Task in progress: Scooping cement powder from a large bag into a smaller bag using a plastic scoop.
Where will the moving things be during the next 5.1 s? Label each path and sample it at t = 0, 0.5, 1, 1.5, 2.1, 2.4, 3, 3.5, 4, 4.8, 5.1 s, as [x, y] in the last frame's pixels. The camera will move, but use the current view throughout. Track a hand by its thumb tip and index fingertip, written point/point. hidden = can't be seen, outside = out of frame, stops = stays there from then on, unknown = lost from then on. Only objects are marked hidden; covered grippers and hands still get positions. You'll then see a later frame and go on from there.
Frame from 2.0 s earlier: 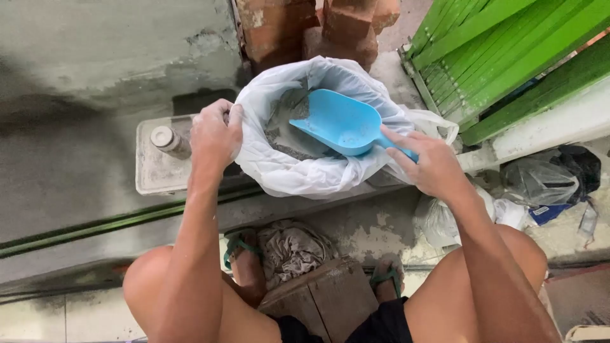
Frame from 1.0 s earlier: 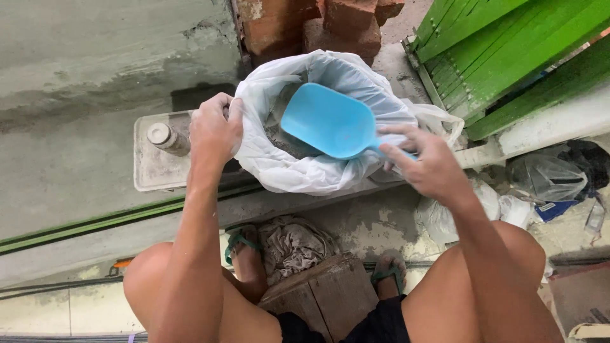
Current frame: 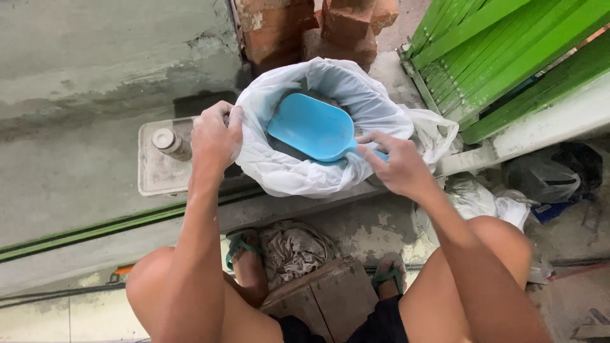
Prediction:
blue plastic scoop: [317, 129] [334, 121] [361, 79] [407, 91] [508, 122] [444, 136] [415, 144] [430, 145] [420, 150] [431, 156] [463, 142]
left hand: [239, 111]/[242, 119] [237, 111]/[239, 120] [323, 95]/[301, 77] [379, 99]/[374, 91] [452, 184]/[436, 207] [385, 154]/[359, 157] [385, 165]/[397, 163] [423, 180]/[427, 175] [426, 183]/[428, 168] [422, 180]/[403, 158] [424, 175]/[391, 152]
right hand: [358, 147]/[356, 144] [377, 137]/[375, 134] [419, 122]/[407, 114] [593, 147]/[488, 106] [552, 125]/[548, 117] [444, 135]/[456, 112] [413, 158]/[406, 139] [430, 143]/[432, 129] [426, 143]/[423, 136] [473, 159]/[465, 156] [505, 142]/[486, 140]

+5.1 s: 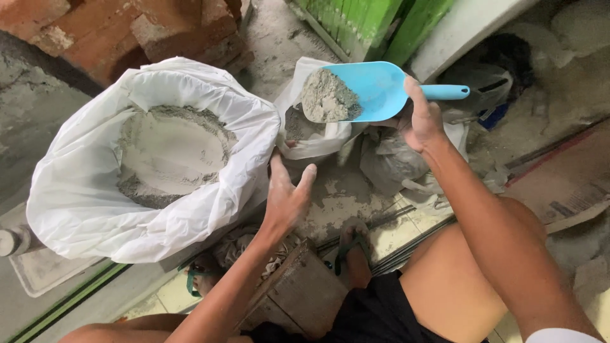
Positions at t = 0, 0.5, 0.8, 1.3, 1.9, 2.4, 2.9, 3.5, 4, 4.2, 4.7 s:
blue plastic scoop: [367, 92] [378, 56] [280, 97] [181, 136] [200, 121] [146, 139] [186, 128] [172, 167] [283, 72] [378, 62] [341, 105]
left hand: [317, 165]/[283, 144] [333, 218]/[326, 182] [100, 185]/[87, 171] [63, 197]/[70, 198] [48, 192]/[63, 202] [49, 183]/[64, 191] [46, 182]/[58, 180] [60, 177]/[68, 179] [192, 203]/[181, 190] [347, 221]/[332, 190] [304, 124]/[277, 131]
right hand: [407, 81]/[393, 79] [443, 52]/[412, 40] [339, 80]/[319, 89] [198, 120]/[213, 96] [217, 105]/[225, 77] [180, 173]/[158, 136] [200, 126]/[204, 91] [182, 175]/[168, 137] [346, 96]/[333, 69] [426, 79]/[431, 61] [341, 110]/[344, 86]

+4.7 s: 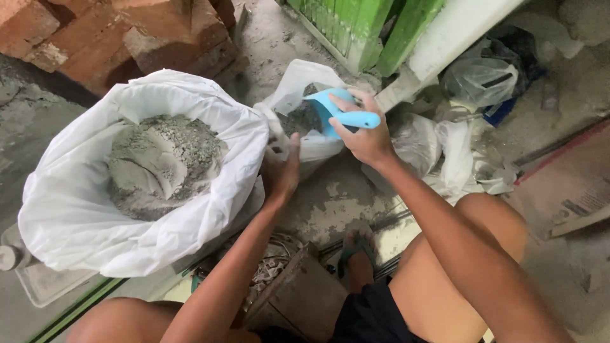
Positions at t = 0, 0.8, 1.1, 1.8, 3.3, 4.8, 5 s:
blue plastic scoop: [334, 110] [322, 98] [320, 103] [334, 104] [275, 68] [150, 160] [128, 175]
left hand: [295, 131]/[270, 138] [295, 151]/[297, 109] [301, 153]/[305, 110] [299, 147]/[297, 121] [209, 253]/[226, 230] [40, 213]/[58, 222] [40, 212]/[59, 222]
right hand: [334, 114]/[336, 90] [320, 110]/[312, 89] [316, 108]/[315, 89] [358, 95]/[357, 89] [342, 63]/[327, 56] [178, 173]/[171, 132] [169, 201]/[143, 173]

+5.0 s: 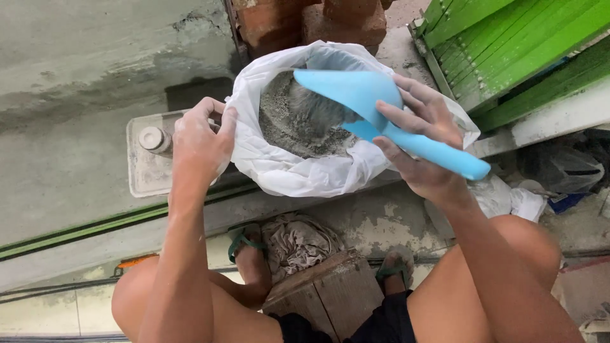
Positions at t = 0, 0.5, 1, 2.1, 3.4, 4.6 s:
blue plastic scoop: [362, 105] [358, 97] [340, 122] [311, 120] [325, 120] [344, 99]
left hand: [230, 109]/[233, 125] [243, 106]/[235, 107] [235, 113]/[232, 132] [221, 108]/[231, 115] [221, 108]/[229, 115] [336, 197]/[334, 182]
right hand: [378, 138]/[382, 107] [406, 118]/[408, 79] [393, 157]/[395, 153] [362, 150]/[358, 132] [379, 146]/[369, 130] [389, 132]/[387, 113]

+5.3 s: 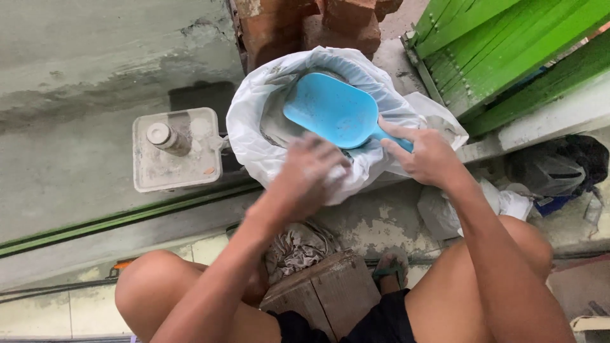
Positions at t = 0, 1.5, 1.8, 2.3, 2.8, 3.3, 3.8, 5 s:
blue plastic scoop: [336, 111] [381, 60] [376, 91] [444, 105] [503, 107] [507, 122] [423, 145] [444, 118]
left hand: [345, 180]/[346, 170] [235, 89]/[225, 80] [240, 67]/[239, 60] [430, 109]/[390, 98] [446, 123]/[450, 136] [454, 165]/[439, 183] [422, 156]/[390, 144] [423, 163]/[411, 143]
right hand: [380, 141]/[376, 122] [430, 126]/[429, 102] [424, 145]/[416, 125] [540, 159]/[503, 139] outside/[576, 137] [542, 126]/[563, 109] [418, 157]/[420, 134] [438, 125]/[448, 104]

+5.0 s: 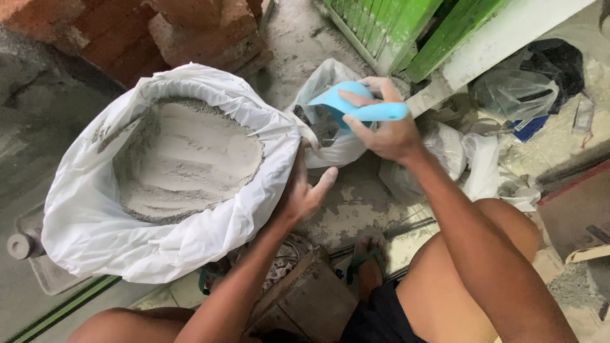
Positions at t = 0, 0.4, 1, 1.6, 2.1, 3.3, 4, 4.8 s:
blue plastic scoop: [349, 103] [341, 120] [337, 113] [343, 116] [352, 111] [393, 63] [202, 139] [205, 137]
left hand: [335, 171]/[317, 149] [348, 171]/[332, 145] [341, 193]/[335, 166] [349, 188]/[340, 164] [338, 187]/[328, 157] [347, 320]/[344, 235] [74, 167]/[70, 165] [76, 186]/[83, 180]
right hand: [343, 114]/[348, 83] [337, 129]/[343, 98] [338, 119]/[338, 98] [361, 105]/[361, 95] [381, 101]/[379, 101] [475, 69]/[454, 63] [237, 133]/[255, 102] [236, 133]/[249, 92]

